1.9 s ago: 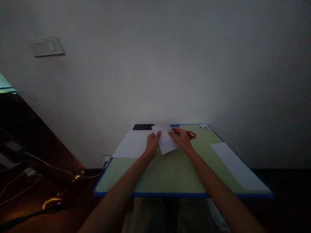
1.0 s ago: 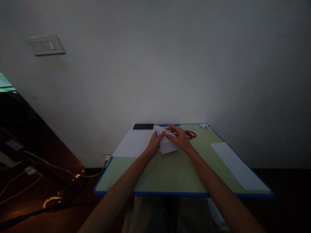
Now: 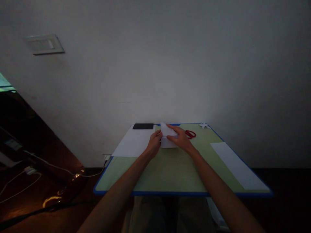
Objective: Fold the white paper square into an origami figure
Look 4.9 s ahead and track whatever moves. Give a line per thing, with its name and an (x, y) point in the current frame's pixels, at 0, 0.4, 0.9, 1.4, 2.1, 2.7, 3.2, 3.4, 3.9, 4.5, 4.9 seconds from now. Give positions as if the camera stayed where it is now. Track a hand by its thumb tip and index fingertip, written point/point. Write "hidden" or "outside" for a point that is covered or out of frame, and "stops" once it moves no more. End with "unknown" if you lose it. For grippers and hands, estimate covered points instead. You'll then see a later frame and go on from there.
white paper square being folded: (166, 136) (167, 139) (167, 140) (165, 137) (167, 134) (167, 134) (166, 133) (168, 133) (166, 135) (168, 135) (174, 141)
left hand: (165, 131)/(166, 131) (168, 134)/(165, 132) (168, 133)/(164, 134) (165, 133)/(164, 131) (166, 131)/(166, 133) (167, 133)/(166, 129) (166, 133)/(165, 128) (167, 132)/(166, 128) (164, 130)/(163, 128) (167, 132)/(167, 130) (172, 137)/(172, 137)
right hand: (168, 136)/(166, 126) (168, 133)/(168, 132) (170, 132)/(167, 128) (169, 133)/(164, 126) (171, 131)/(168, 122) (169, 132)/(168, 123) (172, 129)/(169, 125) (172, 129)/(170, 125) (171, 131)/(167, 126) (170, 130)/(169, 124) (172, 128)/(172, 123)

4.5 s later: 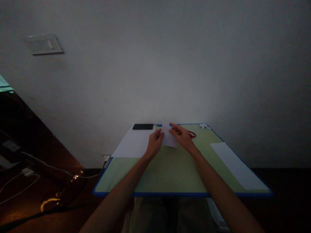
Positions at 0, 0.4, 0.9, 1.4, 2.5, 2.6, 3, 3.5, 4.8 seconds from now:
white paper square being folded: (168, 136) (174, 141) (175, 141) (175, 141) (175, 138) (175, 138) (177, 139) stops
left hand: (166, 133)/(167, 130) (172, 137)/(172, 137) (173, 138)/(172, 139) (173, 137)/(172, 139) (172, 135)/(171, 137) (172, 135)/(171, 137) (173, 136)/(172, 138) (174, 136)/(173, 138) (172, 136)/(172, 130)
right hand: (170, 131)/(169, 124) (172, 128)/(172, 124) (174, 125)/(173, 126) (175, 124)/(174, 126) (176, 122)/(175, 121) (176, 122)/(175, 121) (178, 121)/(176, 122) stops

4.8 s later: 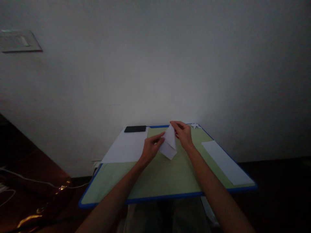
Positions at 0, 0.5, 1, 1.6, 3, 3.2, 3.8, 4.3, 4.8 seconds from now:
white paper square being folded: (169, 143) (168, 144) (165, 140) (162, 138) (169, 143) (169, 144) (170, 144) stops
left hand: (165, 138)/(164, 133) (164, 138)/(164, 132) (162, 136)/(160, 130) (158, 134)/(155, 128) (166, 139)/(164, 133) (167, 139)/(164, 133) (166, 140)/(164, 134) stops
right hand: (172, 122)/(170, 123) (170, 124)/(170, 123) (174, 122)/(173, 122) (163, 134)/(162, 136) (170, 125)/(171, 134) (170, 125)/(172, 135) (173, 123)/(174, 133) (174, 122)/(176, 132) (176, 121)/(176, 132)

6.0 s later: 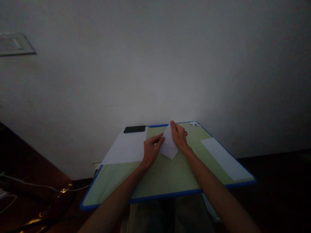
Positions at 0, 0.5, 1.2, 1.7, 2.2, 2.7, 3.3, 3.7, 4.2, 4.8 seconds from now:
white paper square being folded: (169, 144) (169, 145) (167, 148) (160, 145) (161, 149) (164, 149) (161, 151) (154, 147) (154, 144) (158, 140)
left hand: (164, 138)/(163, 133) (163, 138)/(164, 135) (165, 137)/(163, 140) (157, 132)/(156, 135) (158, 131)/(156, 134) (159, 132)/(157, 134) (156, 131)/(155, 134) (146, 128)/(146, 131) (141, 126)/(142, 131) (156, 131)/(154, 133)
right hand: (172, 122)/(172, 131) (169, 122)/(169, 129) (165, 126)/(165, 129) (159, 134)/(160, 136) (158, 134)/(158, 136) (159, 134)/(160, 136) (156, 134)/(158, 137) (155, 141)/(158, 143) (160, 139)/(162, 141) (157, 134)/(158, 137)

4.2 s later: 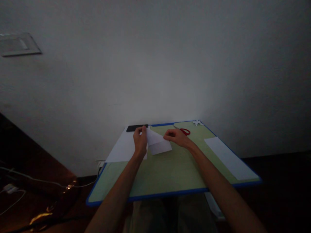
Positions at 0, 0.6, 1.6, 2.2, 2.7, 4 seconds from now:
white paper square being folded: (157, 142) (161, 138) (158, 135) (162, 135) (160, 136) (178, 154)
left hand: (145, 124)/(145, 129) (159, 130)/(157, 131) (153, 125)/(158, 127) (160, 131)/(158, 128) (157, 127)/(156, 129) (166, 149)/(165, 152)
right hand: (163, 137)/(165, 139) (161, 133)/(162, 135) (160, 133)/(158, 128) (168, 124)/(161, 129) (160, 131)/(160, 130) (172, 149)/(173, 151)

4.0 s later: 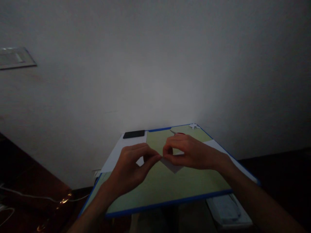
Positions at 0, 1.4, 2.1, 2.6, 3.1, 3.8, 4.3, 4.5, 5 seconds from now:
white paper square being folded: (172, 162) (165, 172) (163, 184) (166, 167) (161, 158) (169, 166) (175, 174) (176, 178) (176, 185)
left hand: (160, 158)/(159, 161) (159, 168)/(160, 171) (131, 184)/(133, 189) (123, 177)/(126, 177) (153, 178)/(148, 153) (164, 176)/(163, 163) (160, 177)/(161, 163) (164, 179)/(163, 168) (163, 180)/(162, 177)
right hand: (166, 157)/(167, 159) (168, 163)/(171, 166) (180, 172)/(182, 175) (190, 157)/(193, 164) (180, 157)/(180, 160) (170, 182)/(180, 150) (187, 166)/(185, 159) (181, 170)/(184, 158) (185, 173)/(186, 169)

